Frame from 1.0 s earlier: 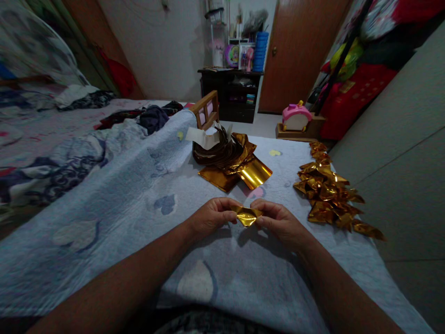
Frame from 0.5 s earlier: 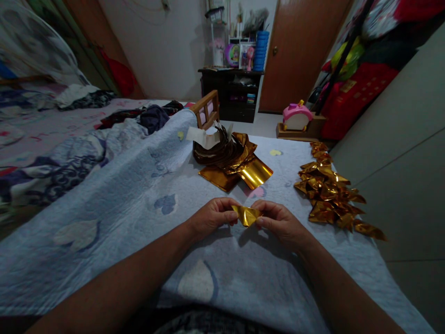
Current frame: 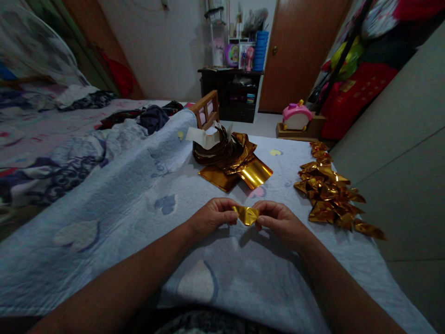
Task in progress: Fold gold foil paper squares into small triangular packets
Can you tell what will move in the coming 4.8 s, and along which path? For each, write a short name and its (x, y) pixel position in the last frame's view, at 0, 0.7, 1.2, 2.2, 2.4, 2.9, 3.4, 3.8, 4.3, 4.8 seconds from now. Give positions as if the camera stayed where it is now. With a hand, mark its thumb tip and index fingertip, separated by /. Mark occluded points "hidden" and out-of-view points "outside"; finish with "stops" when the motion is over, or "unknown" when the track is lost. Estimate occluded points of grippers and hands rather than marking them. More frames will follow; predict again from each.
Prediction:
folded gold foil packet: (247, 215) (247, 217) (247, 221) (247, 218) (248, 219) (248, 220) (248, 220) (247, 218) (250, 213) (258, 209)
left hand: (240, 216)/(241, 214) (241, 220)/(247, 208) (242, 223)/(249, 213) (242, 220)/(240, 217) (242, 221)/(241, 218) (242, 219)/(240, 219) (242, 219)/(239, 218) (240, 215)/(237, 212) (239, 219)/(245, 224) (238, 216)/(248, 209)
right hand: (256, 220)/(253, 217) (256, 221)/(255, 219) (256, 224)/(255, 222) (256, 221)/(258, 218) (256, 221)/(257, 217) (256, 221)/(257, 219) (256, 221)/(257, 219) (255, 219)/(255, 212) (256, 207)/(256, 209) (264, 203)/(268, 206)

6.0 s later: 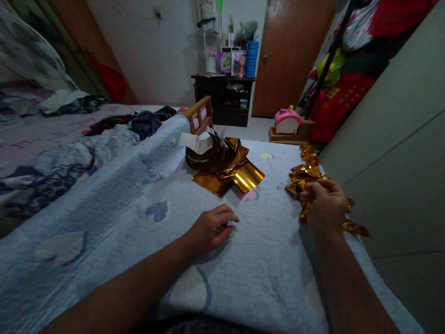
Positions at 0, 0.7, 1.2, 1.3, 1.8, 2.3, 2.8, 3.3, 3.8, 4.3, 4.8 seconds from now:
gold foil sheet with white back: (248, 176) (248, 176) (246, 176) (245, 176) (245, 176) (244, 176) (244, 176) (245, 175) (247, 177) (261, 175) (249, 201)
left hand: (231, 228)/(239, 225) (235, 231)/(240, 232) (236, 233)/(241, 234) (236, 233)/(241, 235) (235, 233)/(240, 235) (242, 250)/(243, 242) outside/(309, 285) outside/(326, 332) (257, 247)/(267, 226) (244, 216)/(248, 201) (244, 205)/(245, 199)
right hand: (311, 183)/(318, 182) (248, 201)/(244, 192) (241, 192)/(239, 192) (243, 190)/(240, 193) (248, 188)/(248, 196) (245, 187)/(249, 197) (246, 188)/(247, 196) (246, 188)/(249, 197) (252, 190)/(247, 195) (265, 186)/(266, 184) (257, 197)/(262, 182)

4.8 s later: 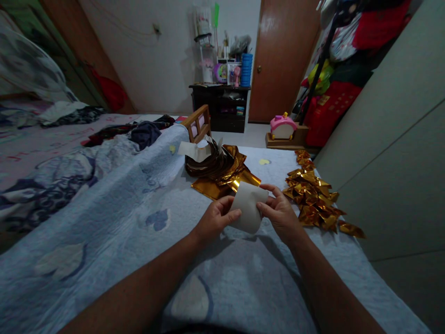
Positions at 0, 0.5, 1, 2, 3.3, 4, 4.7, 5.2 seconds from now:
gold foil sheet with white back: (248, 207) (239, 212) (237, 216) (244, 211) (243, 221) stops
left hand: (243, 211)/(244, 205) (238, 208)/(232, 190) (235, 201)/(235, 194) (246, 219)/(245, 205) (241, 211)/(239, 217) (239, 210)/(236, 212) stops
right hand: (255, 203)/(260, 188) (253, 210)/(253, 190) (247, 223)/(238, 217) (247, 215)/(250, 210) (248, 212)/(249, 216) (249, 212)/(251, 220) stops

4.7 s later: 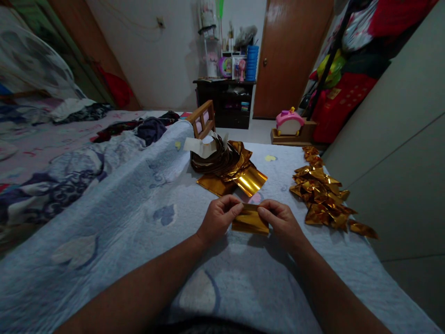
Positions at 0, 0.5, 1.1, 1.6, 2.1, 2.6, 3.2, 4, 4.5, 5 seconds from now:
left hand: (244, 206)/(242, 210) (244, 206)/(241, 210) (244, 209)/(242, 215) (238, 211)/(238, 215) (239, 213)/(238, 213) (243, 218)/(247, 222) (248, 233)/(245, 221) (244, 241)/(246, 220) (243, 242)/(247, 220) (244, 246)/(247, 221)
right hand: (256, 209)/(258, 217) (256, 210)/(258, 217) (256, 211)/(256, 216) (254, 212)/(255, 216) (255, 212)/(255, 208) (255, 212)/(253, 215) (250, 223)/(251, 218) (245, 231)/(250, 220) (261, 233)/(258, 203) (269, 230)/(259, 202)

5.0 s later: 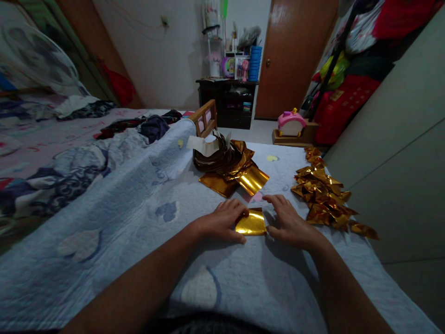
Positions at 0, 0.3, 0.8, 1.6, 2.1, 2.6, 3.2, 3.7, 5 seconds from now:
left hand: (245, 243)/(249, 219) (246, 244)/(249, 220) (248, 233)/(250, 225) (245, 227)/(246, 232) (245, 223)/(242, 227) stops
right hand: (270, 228)/(261, 201) (259, 236)/(254, 225) (259, 227)/(254, 230) (259, 224)/(256, 232) (260, 222)/(258, 228) (259, 222)/(259, 226) (260, 220)/(259, 225) (259, 221)/(259, 224) (258, 219)/(257, 221)

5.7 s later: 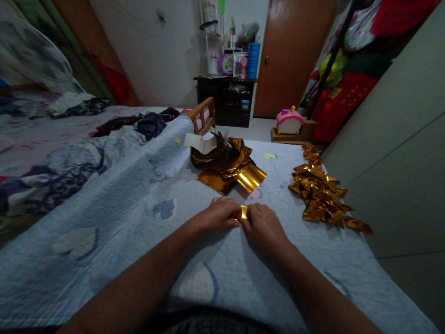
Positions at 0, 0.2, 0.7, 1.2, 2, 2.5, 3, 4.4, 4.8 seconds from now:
gold foil sheet with white back: (245, 213) (244, 214) (248, 215) (247, 214) (247, 215) (247, 215) (247, 206) (241, 196) (245, 202)
left hand: (238, 223)/(239, 222) (238, 223)/(236, 222) (237, 224)/(236, 223) (234, 223)/(236, 223) (238, 224)/(236, 214) (238, 222)/(240, 217) (243, 215)/(240, 213) (246, 199)/(246, 200) (249, 206)/(249, 204)
right hand: (243, 215)/(247, 219) (241, 218)/(247, 218) (253, 219)/(258, 207) (263, 219)/(262, 207) (255, 219)/(255, 211) (260, 219)/(256, 217) (256, 209)/(254, 205) (255, 209)/(253, 202) (260, 201)/(260, 205)

